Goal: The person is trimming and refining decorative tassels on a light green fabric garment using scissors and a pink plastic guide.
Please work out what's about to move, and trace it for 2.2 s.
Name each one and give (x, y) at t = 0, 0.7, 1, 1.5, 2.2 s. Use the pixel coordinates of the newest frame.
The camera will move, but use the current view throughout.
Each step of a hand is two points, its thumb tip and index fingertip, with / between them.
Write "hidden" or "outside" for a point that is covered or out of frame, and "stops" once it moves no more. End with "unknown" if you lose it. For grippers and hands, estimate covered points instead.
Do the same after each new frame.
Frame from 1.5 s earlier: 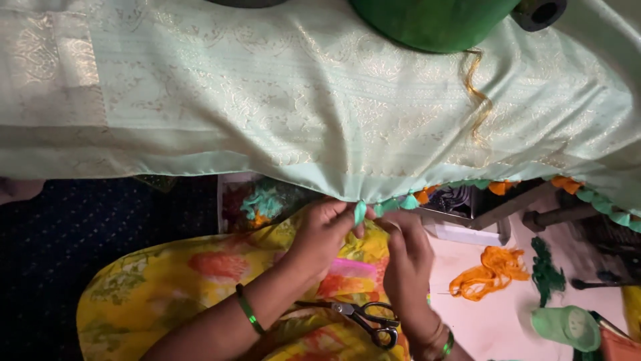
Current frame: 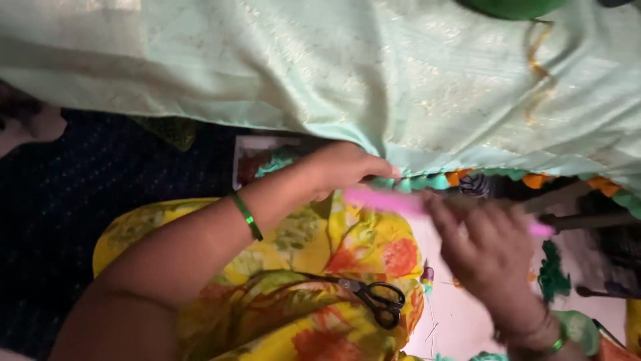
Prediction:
pink plastic comb: (444, 212) (454, 202) (414, 251) (345, 277) (345, 277)
left hand: (395, 173)/(387, 183) (391, 177)/(380, 184) (389, 175)/(383, 183) (382, 185)/(387, 191) (385, 176)/(391, 180)
right hand: (424, 228)/(422, 214) (460, 211)/(433, 188) (412, 263)/(402, 240) (403, 196)/(394, 192) (389, 196)/(385, 196)

